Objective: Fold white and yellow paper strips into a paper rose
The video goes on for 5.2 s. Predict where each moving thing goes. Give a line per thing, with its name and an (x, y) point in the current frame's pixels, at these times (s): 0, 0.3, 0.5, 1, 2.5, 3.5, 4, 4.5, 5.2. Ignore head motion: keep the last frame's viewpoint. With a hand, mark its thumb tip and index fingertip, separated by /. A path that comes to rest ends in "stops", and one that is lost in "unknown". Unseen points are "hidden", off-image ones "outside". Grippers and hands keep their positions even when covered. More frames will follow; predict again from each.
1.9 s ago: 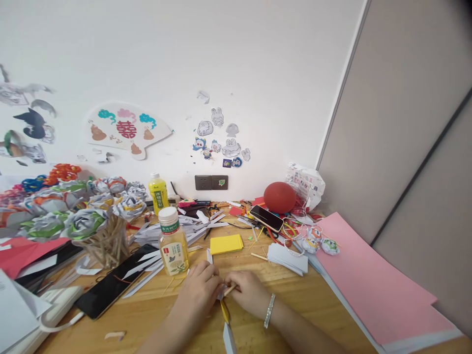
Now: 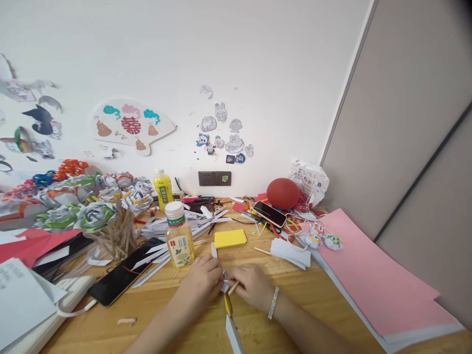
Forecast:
thin wooden stick: (233, 287) (234, 288) (233, 290) (235, 288) (236, 289) (234, 294) (236, 289) (238, 285) (240, 273)
left hand: (222, 279)/(221, 285) (223, 279)/(225, 285) (222, 280)/(224, 283) (224, 280)/(223, 283) (220, 278)/(221, 285) (224, 281)/(228, 285) (224, 281)/(225, 284) (225, 281)/(226, 285) (225, 283)/(229, 278)
right hand: (229, 283)/(229, 285) (228, 283)/(230, 287) (227, 283)/(229, 287) (229, 284)/(229, 287) (232, 283)/(232, 286) (229, 284)/(232, 288) (228, 286)/(228, 287) (229, 285)/(227, 289) (233, 281)/(231, 269)

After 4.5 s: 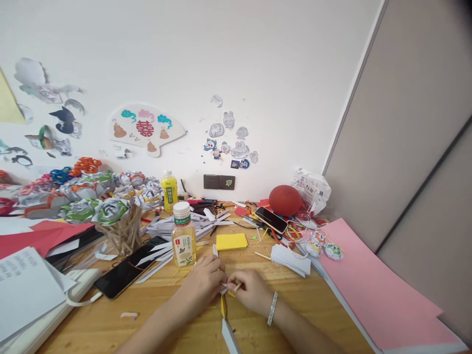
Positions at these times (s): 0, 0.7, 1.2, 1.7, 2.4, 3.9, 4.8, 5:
thin wooden stick: (237, 287) (240, 275) (236, 277) (236, 274) (238, 274) hidden hidden (235, 278)
left hand: (225, 283)/(226, 286) (225, 284)/(230, 280) (227, 293)/(235, 273) (229, 299)/(237, 269) (228, 296)/(237, 265) (229, 279)/(232, 284) (227, 279)/(227, 289) (225, 279)/(226, 287)
right hand: (229, 287)/(227, 291) (234, 283)/(232, 271) (239, 271)/(236, 276) (235, 286)/(231, 286) (237, 276)/(234, 276) (233, 280)/(232, 282) (231, 279)/(232, 284) (237, 273)/(238, 278)

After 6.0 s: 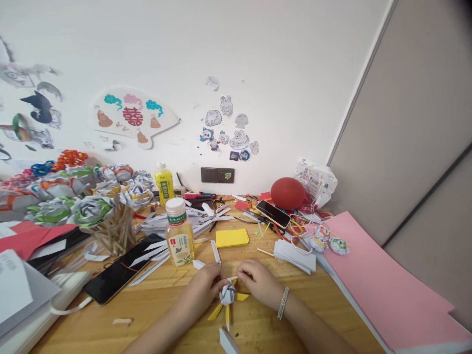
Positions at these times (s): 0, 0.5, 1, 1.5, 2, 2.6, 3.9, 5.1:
white and yellow paper rose: (228, 294) (228, 295) (229, 296) (229, 301) (228, 292) (226, 291) (230, 283) (230, 289)
thin wooden stick: (233, 278) (235, 275) (234, 278) (236, 282) (238, 278) (239, 286) hidden hidden
left hand: (226, 280)/(224, 288) (227, 280)/(224, 287) (227, 281)/(225, 288) (229, 289)/(227, 295) (227, 267)/(231, 267) (230, 270)/(226, 282) (229, 266)/(226, 272) (232, 270)/(226, 276)
right hand: (240, 274)/(238, 282) (232, 282)/(232, 282) (231, 282)/(231, 284) (229, 287)/(230, 290) (232, 277)/(230, 283) (235, 282)/(227, 286) (234, 282)/(236, 279) (238, 281)/(237, 284)

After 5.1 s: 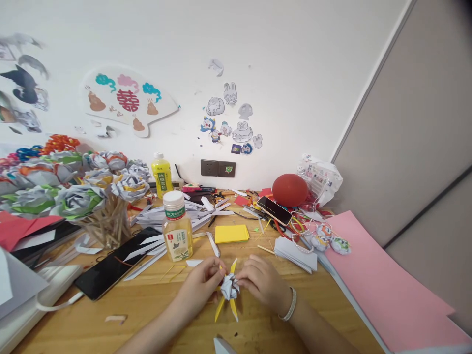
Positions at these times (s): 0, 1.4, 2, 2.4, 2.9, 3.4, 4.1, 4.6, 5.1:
white and yellow paper rose: (229, 287) (229, 285) (229, 284) (229, 282) (231, 271) (233, 272) (233, 274) stops
right hand: (238, 280)/(237, 282) (239, 279)/(235, 280) (238, 281)/(235, 279) (238, 274)/(233, 274) (242, 271)/(236, 269) (244, 271)/(237, 268) (244, 275)/(238, 274) (244, 272)/(239, 271) (244, 277)/(240, 277)

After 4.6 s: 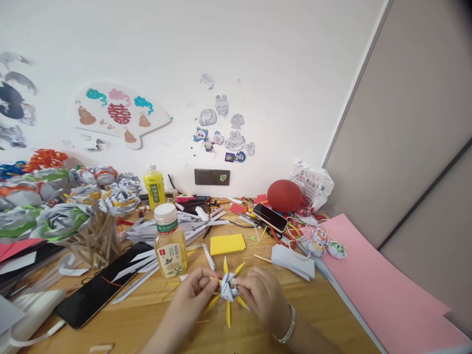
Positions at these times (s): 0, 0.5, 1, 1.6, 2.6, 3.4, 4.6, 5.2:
thin wooden stick: (237, 287) (241, 288) (237, 288) (250, 265) (248, 267) (253, 274) (243, 283) (245, 287)
right hand: (241, 286)/(235, 285) (240, 291)/(237, 292) (242, 295)/(237, 292) (255, 274)/(245, 276) (242, 278)/(240, 285) (241, 273)/(241, 282) (241, 288)/(230, 289) (237, 284)/(235, 291)

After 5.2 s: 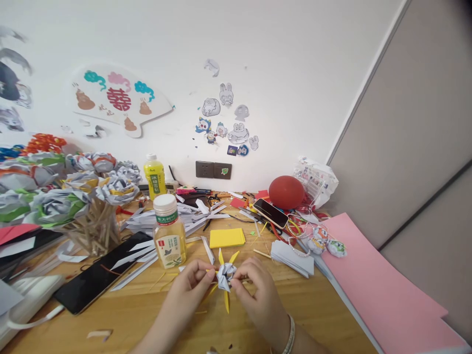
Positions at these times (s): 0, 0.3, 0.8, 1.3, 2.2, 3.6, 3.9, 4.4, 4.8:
white and yellow paper rose: (226, 276) (226, 274) (227, 273) (227, 273) (229, 274) (227, 291) (227, 287) (224, 289) (223, 285)
thin wooden stick: (244, 281) (241, 279) (241, 278) (237, 279) (237, 279) (235, 286) (239, 286) (236, 287) (233, 288)
right hand: (236, 278)/(234, 285) (237, 278)/(232, 283) (239, 277)/(233, 278) (240, 277)/(233, 284) (239, 278)/(235, 286) (233, 288)/(230, 291) (235, 285)/(235, 288) (232, 291)/(226, 299) (232, 288)/(230, 291)

